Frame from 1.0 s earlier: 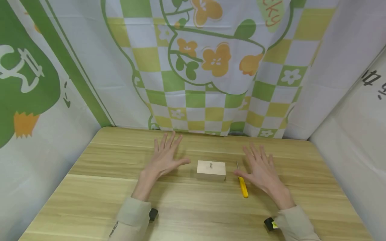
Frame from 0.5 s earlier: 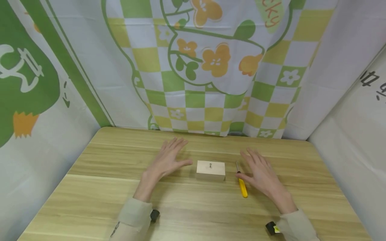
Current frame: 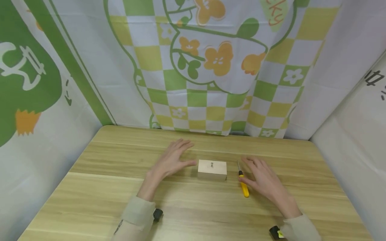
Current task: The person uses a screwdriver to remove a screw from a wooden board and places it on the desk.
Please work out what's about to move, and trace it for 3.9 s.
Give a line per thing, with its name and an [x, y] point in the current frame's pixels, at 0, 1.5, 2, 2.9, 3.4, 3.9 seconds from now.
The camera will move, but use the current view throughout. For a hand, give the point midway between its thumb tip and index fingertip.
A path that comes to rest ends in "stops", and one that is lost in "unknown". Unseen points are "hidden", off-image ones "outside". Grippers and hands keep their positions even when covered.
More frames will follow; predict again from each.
yellow screwdriver: [242, 181] [242, 181] [243, 180] [241, 180] [243, 176] [243, 171]
left hand: [190, 152] [199, 166] stops
right hand: [234, 166] [235, 184] [236, 188] [234, 189] [236, 179] [237, 171]

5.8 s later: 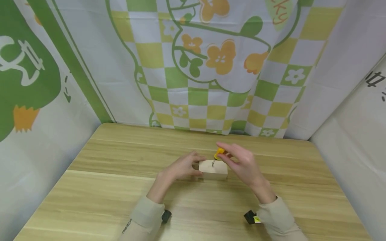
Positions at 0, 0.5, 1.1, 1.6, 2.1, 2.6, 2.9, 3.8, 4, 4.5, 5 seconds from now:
right hand: [212, 151] [209, 142] stops

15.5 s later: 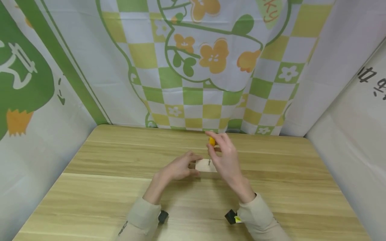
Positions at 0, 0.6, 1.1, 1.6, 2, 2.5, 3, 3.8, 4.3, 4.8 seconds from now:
right hand: [202, 139] [200, 139] [204, 136] [201, 140] [203, 140] [200, 139] [202, 139] [203, 141] [208, 140] [212, 141]

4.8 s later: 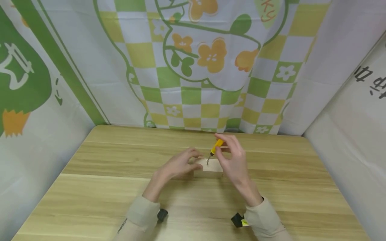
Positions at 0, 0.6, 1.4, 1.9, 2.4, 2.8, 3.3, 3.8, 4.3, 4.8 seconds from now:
yellow screwdriver: [215, 149] [220, 149] [235, 151] [237, 151] [238, 154] [237, 157] [238, 161] [238, 165] [238, 168] [236, 171]
small metal screw: [207, 163] [208, 162] [210, 162] [210, 160] [198, 161] [192, 163] [192, 176] [191, 183] [184, 180] [182, 179]
left hand: [198, 160] [204, 161] [206, 161] [205, 159] [194, 157] [187, 162] [187, 174] [186, 180] [181, 173] [180, 173]
right hand: [210, 141] [216, 141] [229, 144] [231, 147] [232, 151] [231, 155] [231, 162] [230, 167] [229, 171] [228, 175]

